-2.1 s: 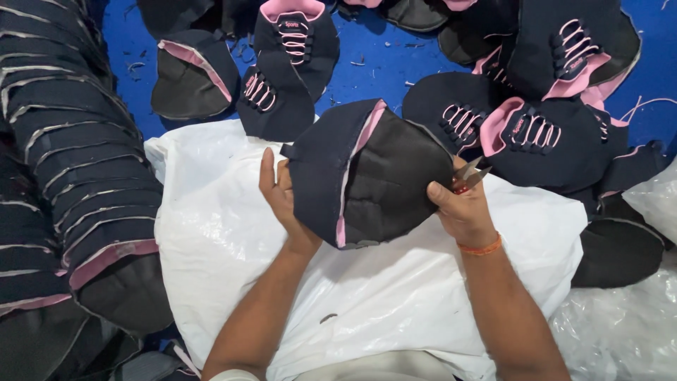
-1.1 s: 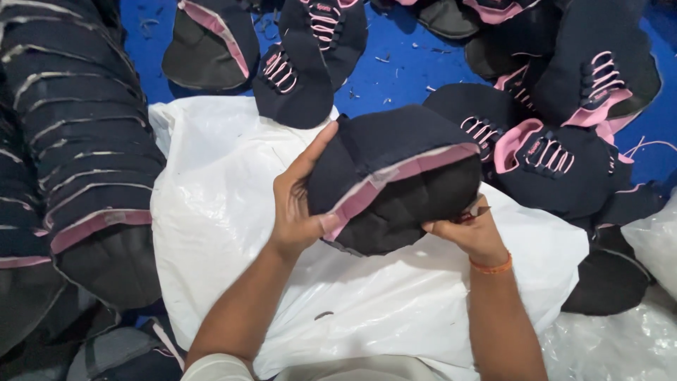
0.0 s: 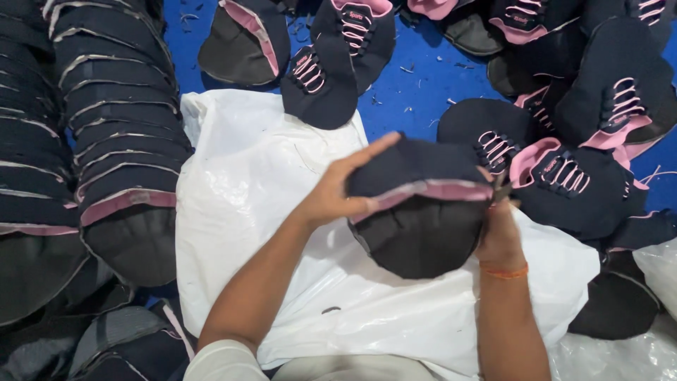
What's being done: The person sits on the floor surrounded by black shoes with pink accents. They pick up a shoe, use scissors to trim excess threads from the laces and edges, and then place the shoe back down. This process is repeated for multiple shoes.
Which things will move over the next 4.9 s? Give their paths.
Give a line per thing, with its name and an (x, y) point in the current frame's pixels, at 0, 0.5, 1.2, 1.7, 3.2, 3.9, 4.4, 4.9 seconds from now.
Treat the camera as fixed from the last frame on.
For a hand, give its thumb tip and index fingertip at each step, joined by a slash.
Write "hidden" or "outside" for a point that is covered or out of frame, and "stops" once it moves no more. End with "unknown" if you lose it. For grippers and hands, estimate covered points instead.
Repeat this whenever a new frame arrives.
black shoe upper with pink lining: (419, 203) (427, 186) (308, 245) (149, 233) (146, 253) stops
black shoe upper with pink laces: (354, 37) (354, 37) (354, 37) (354, 37) (391, 51) (407, 219) (402, 208) (403, 196)
red-handled thread snips: (498, 193) (453, 223) (399, 260) (459, 214) hidden hidden (439, 232) (487, 229)
left hand: (371, 207)/(392, 134) (374, 157)/(371, 141) (344, 268)/(331, 237) (139, 192)/(109, 195) (398, 68)/(401, 56) (392, 198)/(392, 206) (413, 227)/(405, 207) (388, 251)/(402, 235)
right hand: (521, 206)/(473, 171) (465, 190)/(477, 162) (368, 263)/(375, 229) (431, 205)/(438, 192) (449, 192)/(454, 181) (415, 233)/(411, 220) (417, 227)/(410, 213) (463, 233)/(447, 216)

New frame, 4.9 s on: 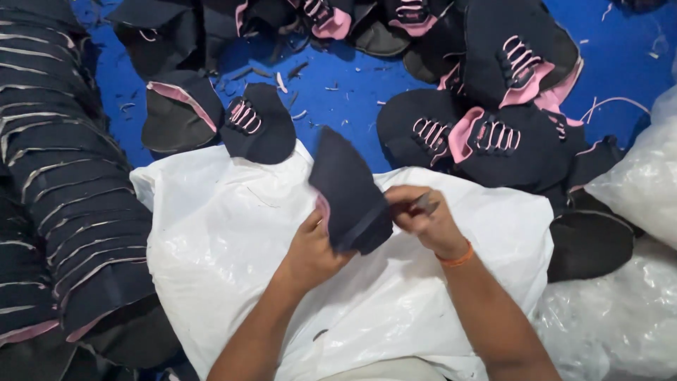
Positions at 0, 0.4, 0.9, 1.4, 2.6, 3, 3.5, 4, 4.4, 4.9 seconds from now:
black shoe upper with pink laces: (347, 197) (367, 185) (371, 179) (337, 225) (345, 190) (345, 186) (361, 195) (355, 190) (334, 205) (340, 194)
red-handled thread snips: (421, 205) (417, 200) (398, 211) (393, 209) (377, 193) (351, 202) (388, 194) (409, 182) (395, 194) (398, 183)
left hand: (350, 251)/(354, 233) (343, 228)/(341, 212) (350, 226)/(353, 223) (296, 205)/(297, 211) (331, 200)/(327, 199) (329, 196)/(325, 201) (355, 226)/(348, 226) (341, 226)/(334, 201) (343, 231)/(342, 203) (322, 224)/(321, 229)
right hand: (399, 215)/(384, 204) (391, 201)/(384, 200) (369, 226)/(368, 204) (375, 219)/(371, 204) (373, 199)/(377, 191) (349, 213)/(357, 195) (361, 193)/(366, 176) (398, 193)/(382, 180) (389, 202)/(368, 194) (394, 188)/(376, 186)

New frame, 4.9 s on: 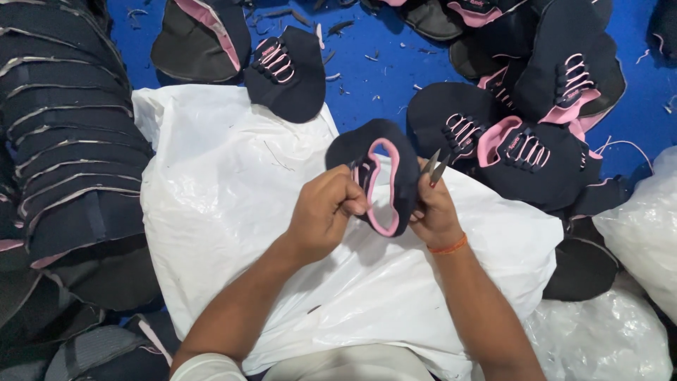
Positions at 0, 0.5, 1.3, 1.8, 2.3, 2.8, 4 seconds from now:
black shoe upper with pink laces: (376, 171) (372, 172) (358, 171) (365, 171) (369, 173) (411, 153) (389, 163)
red-handled thread snips: (434, 170) (432, 169) (409, 204) (407, 192) (463, 171) (462, 171) (431, 187)
left hand: (355, 201)/(354, 206) (383, 204)/(381, 183) (367, 190)/(370, 185) (372, 201)/(374, 200) (381, 191)/(386, 178) (392, 209)/(402, 198) (344, 181)/(350, 183)
right hand: (430, 175)/(406, 168) (428, 175)/(402, 164) (404, 218)/(410, 196) (406, 203)/(413, 192) (447, 176)/(462, 166) (446, 175)/(454, 172) (405, 187)/(418, 183)

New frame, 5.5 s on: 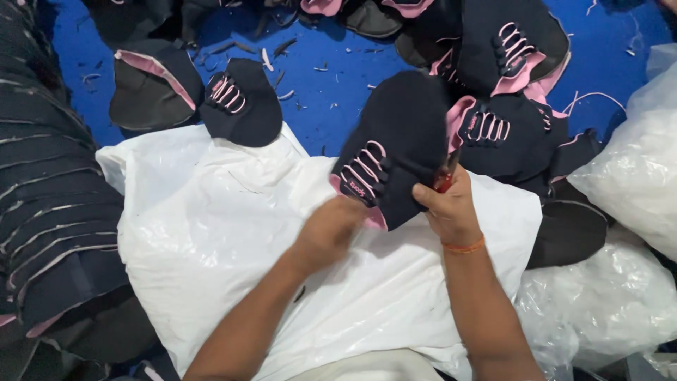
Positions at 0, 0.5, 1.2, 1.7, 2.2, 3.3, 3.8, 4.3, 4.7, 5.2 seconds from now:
black shoe upper with pink laces: (394, 150) (359, 209) (363, 209) (369, 195) (365, 190) (335, 171) (344, 175) (343, 176) (341, 176) (347, 178)
red-handled thread snips: (447, 173) (421, 184) (424, 176) (436, 180) (429, 175) (362, 215) (360, 217) (361, 223) (371, 225) (370, 231)
left hand: (351, 230)/(363, 221) (341, 204)/(334, 171) (344, 201)/(336, 169) (356, 259)/(366, 221) (368, 252)/(366, 221) (342, 224)/(336, 218) (343, 229)/(335, 225) (342, 234)/(339, 205) (339, 232)/(336, 200) (340, 233)/(341, 212)
right hand: (413, 188)/(416, 146) (396, 216)/(382, 167) (390, 208)/(377, 169) (397, 187)/(413, 179) (392, 178)/(404, 173) (362, 226)/(370, 207) (365, 227)/(368, 210) (365, 231)/(370, 217) (367, 244)/(378, 215) (366, 248)/(379, 222)

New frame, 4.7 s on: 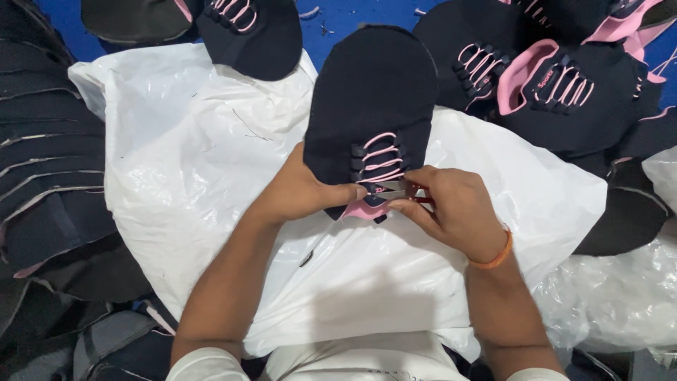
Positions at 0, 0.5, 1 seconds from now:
left hand: (360, 195)/(359, 152) (360, 196)/(363, 167) (361, 194)/(361, 172)

